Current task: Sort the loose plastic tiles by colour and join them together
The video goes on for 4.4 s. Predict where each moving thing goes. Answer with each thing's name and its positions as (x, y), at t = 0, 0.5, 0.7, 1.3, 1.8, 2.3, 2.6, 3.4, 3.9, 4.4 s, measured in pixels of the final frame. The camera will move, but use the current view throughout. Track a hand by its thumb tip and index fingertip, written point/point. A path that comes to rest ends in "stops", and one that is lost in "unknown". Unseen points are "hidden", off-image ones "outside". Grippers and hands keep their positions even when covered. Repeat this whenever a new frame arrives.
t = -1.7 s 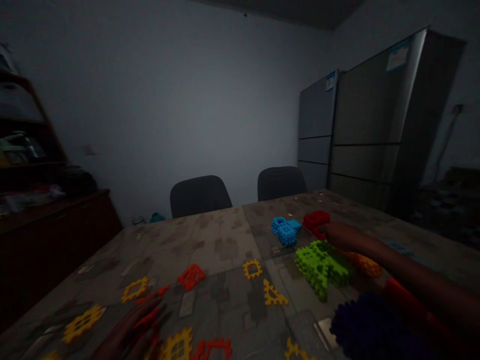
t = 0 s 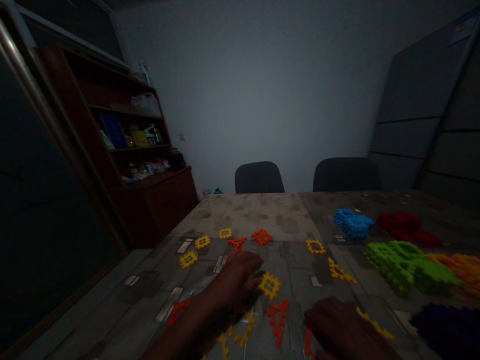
orange triangular tile: hidden (242, 265) (243, 266) (244, 267) (246, 255) (289, 303) (319, 357) (310, 353) stops
orange square frame tile: (310, 343) (310, 343) (310, 343) (310, 343) (310, 343) (310, 343) (310, 343) (310, 343) outside outside
left hand: (256, 281)/(263, 265) (236, 269)/(243, 266) (237, 270)/(243, 265) (238, 271)/(249, 256) (246, 260)/(252, 241) (279, 308)/(288, 277) outside/(325, 331) outside/(308, 351) (272, 305)/(274, 294) (271, 339)/(288, 309)

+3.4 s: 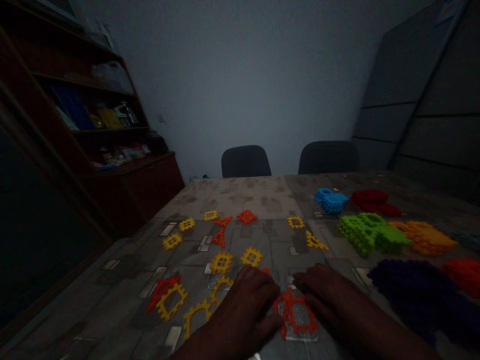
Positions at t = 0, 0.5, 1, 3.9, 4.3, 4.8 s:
orange triangular tile: (265, 273) (265, 273) (265, 288) hidden (261, 294) (261, 294)
orange triangular tile: (219, 238) (219, 238) (219, 238) (270, 333) (259, 334) (259, 334)
orange square frame tile: (300, 315) (303, 316) (312, 325) (311, 318) stops
left hand: (280, 321)/(282, 306) (252, 274)/(255, 264) (251, 301)/(267, 276) (264, 339)/(274, 334) (249, 290)/(259, 283) (254, 293)/(259, 288)
right hand: (305, 301)/(291, 285) (313, 335)/(287, 278) (327, 346)/(291, 279) (326, 335)/(293, 283) (325, 316)/(297, 274) (321, 278)/(303, 257)

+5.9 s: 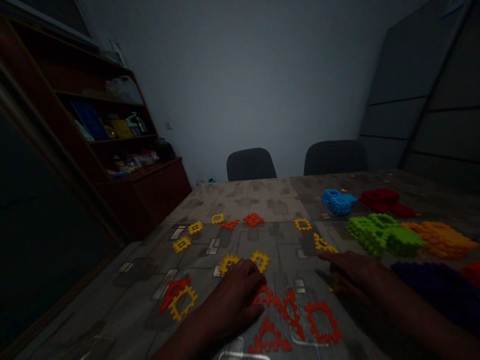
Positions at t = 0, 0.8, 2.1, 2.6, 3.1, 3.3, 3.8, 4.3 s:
orange triangular tile: (291, 311) (291, 311) hidden (294, 283) (291, 303) (288, 301) (290, 303) (277, 311)
orange square frame tile: (322, 322) (322, 322) (292, 315) (316, 331) (319, 333) (318, 334) hidden hidden
right hand: (334, 272)/(314, 259) (326, 284)/(309, 272) (303, 320)/(288, 313) (297, 287)/(289, 292) (297, 290)/(281, 278) (297, 293)/(284, 279) (303, 312)/(282, 282) (286, 323)/(267, 284)

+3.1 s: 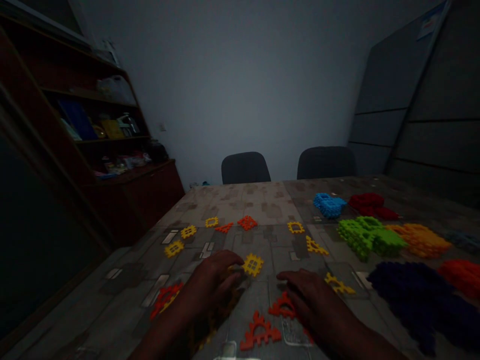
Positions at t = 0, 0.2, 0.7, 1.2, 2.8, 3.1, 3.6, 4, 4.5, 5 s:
orange triangular tile: (283, 306) (281, 304) (282, 306) (271, 314) hidden hidden hidden hidden hidden hidden
orange triangular tile: (165, 297) (165, 297) (165, 297) (165, 297) (162, 294) (175, 276) (264, 326) (261, 330) stops
left hand: (237, 273)/(243, 267) (225, 261)/(231, 255) (199, 247)/(204, 241) (183, 260)/(183, 259) (162, 296)/(165, 293) (180, 276)/(181, 276) (268, 316)/(264, 321) (241, 312)/(255, 324) (248, 352)/(249, 326) (235, 302)/(239, 302)
right hand: (289, 293)/(274, 281) (289, 296)/(277, 282) (295, 315)/(275, 285) (278, 326)/(261, 288) unknown

